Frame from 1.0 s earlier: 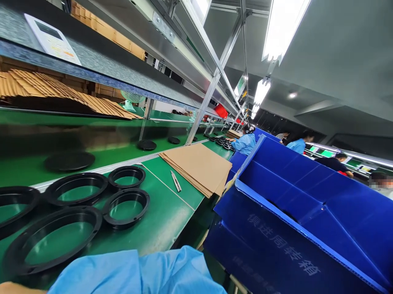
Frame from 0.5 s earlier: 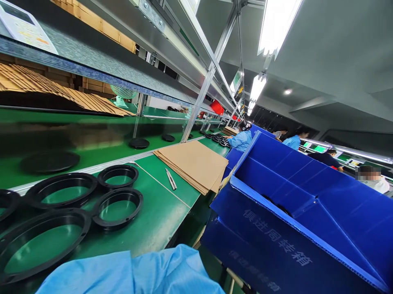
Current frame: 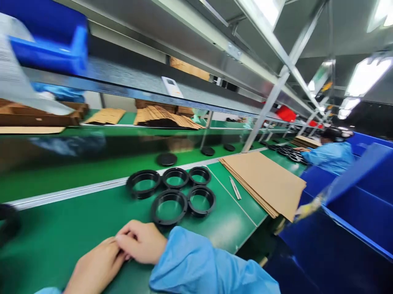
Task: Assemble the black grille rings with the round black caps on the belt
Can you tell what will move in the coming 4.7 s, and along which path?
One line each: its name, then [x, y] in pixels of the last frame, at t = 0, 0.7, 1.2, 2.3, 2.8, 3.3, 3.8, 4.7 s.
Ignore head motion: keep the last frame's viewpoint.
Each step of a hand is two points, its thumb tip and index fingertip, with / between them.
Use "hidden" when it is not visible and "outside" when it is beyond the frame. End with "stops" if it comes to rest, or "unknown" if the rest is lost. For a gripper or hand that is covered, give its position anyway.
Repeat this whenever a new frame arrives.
black flanged ring: [170, 207] [170, 207] [170, 207] [181, 197] [67, 233] [51, 236] stops
round black louvered cap: [166, 159] [166, 159] [166, 159] [166, 159] [166, 159] [166, 159] [158, 165] [101, 239]
left hand: [116, 252]/[123, 255] [124, 255]/[130, 261] [126, 252]/[137, 239] [133, 257]/[140, 243] [143, 265]/[142, 261] [135, 265]/[141, 255] [136, 266]/[142, 253] [18, 257]/[90, 224]
right hand: [113, 245]/[113, 243] [112, 246]/[116, 252] [139, 170]/[147, 174] [183, 187]/[171, 186] [63, 244]/[39, 211] [102, 185]/[103, 181] [154, 157]/[155, 160] outside

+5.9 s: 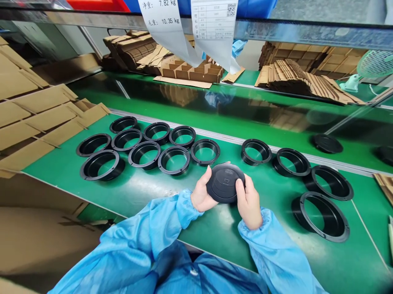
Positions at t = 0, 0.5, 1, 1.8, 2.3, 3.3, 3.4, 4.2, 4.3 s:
left hand: [211, 166]/[228, 165] [209, 165]/[230, 165] [202, 162]/[225, 162] [205, 164]/[231, 167] stops
right hand: [239, 182]/[236, 174] [234, 183]/[239, 171] [229, 187]/[241, 167] [222, 195]/[215, 180] [240, 186]/[230, 175] [250, 183]/[236, 177] [249, 184]/[236, 177] [248, 186]/[236, 175] [234, 191]/[228, 175]

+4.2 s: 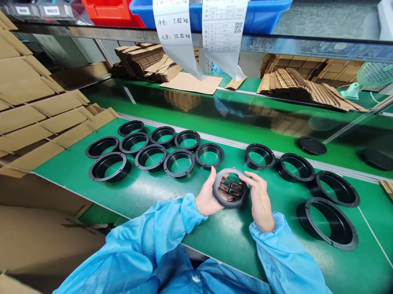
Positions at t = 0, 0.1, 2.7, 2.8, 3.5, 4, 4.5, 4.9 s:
round black louvered cap: [231, 188] [229, 186] [252, 174] stops
round black louvered cap: [312, 145] [312, 145] hidden [293, 118] [200, 197] [227, 212] [224, 215] [224, 214]
right hand: [253, 189]/[240, 178] [239, 194]/[232, 178] unknown

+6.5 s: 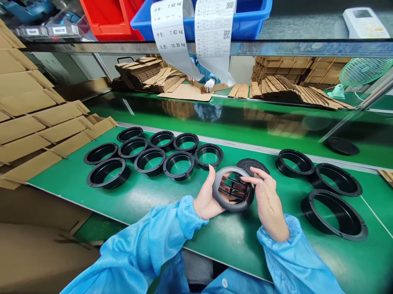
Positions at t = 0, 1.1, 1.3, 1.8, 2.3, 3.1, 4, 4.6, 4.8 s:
round black louvered cap: [233, 189] [233, 190] [235, 193] [235, 193] [235, 193] [226, 177] [231, 183] stops
left hand: [212, 166]/[239, 172] [214, 168]/[242, 175] [216, 170]/[243, 179] [217, 170]/[246, 182] [217, 170]/[245, 181] [205, 163]/[231, 167] [215, 170]/[240, 173] [215, 171]/[241, 176] [214, 173]/[237, 173]
right hand: [257, 185]/[241, 180] [244, 190]/[235, 180] [248, 189]/[236, 184] [249, 187]/[237, 183] [248, 188]/[236, 182] [229, 197]/[226, 196] [229, 198]/[229, 199] [232, 199]/[232, 201] [234, 198]/[236, 197]

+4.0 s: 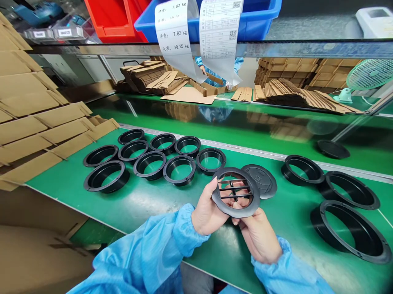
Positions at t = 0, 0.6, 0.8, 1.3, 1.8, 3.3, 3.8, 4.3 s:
round black louvered cap: [236, 192] [237, 195] [236, 193] [237, 196] [240, 199] [242, 194] [239, 188] [255, 187]
left hand: [218, 177]/[245, 181] [219, 179]/[246, 184] [217, 180]/[242, 181] [224, 194]/[243, 184] [228, 198]/[244, 187] unknown
right hand: [233, 209]/[233, 209] [236, 209]/[236, 210] [239, 208]/[240, 207] [240, 210]/[241, 206] [238, 212]/[241, 204] [248, 204]/[261, 178] [261, 194]/[246, 184] [286, 189]/[265, 182]

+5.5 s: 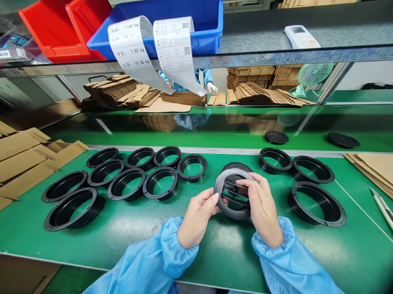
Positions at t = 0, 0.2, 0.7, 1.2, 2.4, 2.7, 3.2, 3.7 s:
left hand: [219, 195]/[226, 193] [219, 193]/[225, 195] [218, 192]/[225, 194] [217, 192]/[226, 195] [216, 191]/[225, 191] [217, 191]/[225, 188] [214, 188]/[221, 196] [214, 189]/[220, 198]

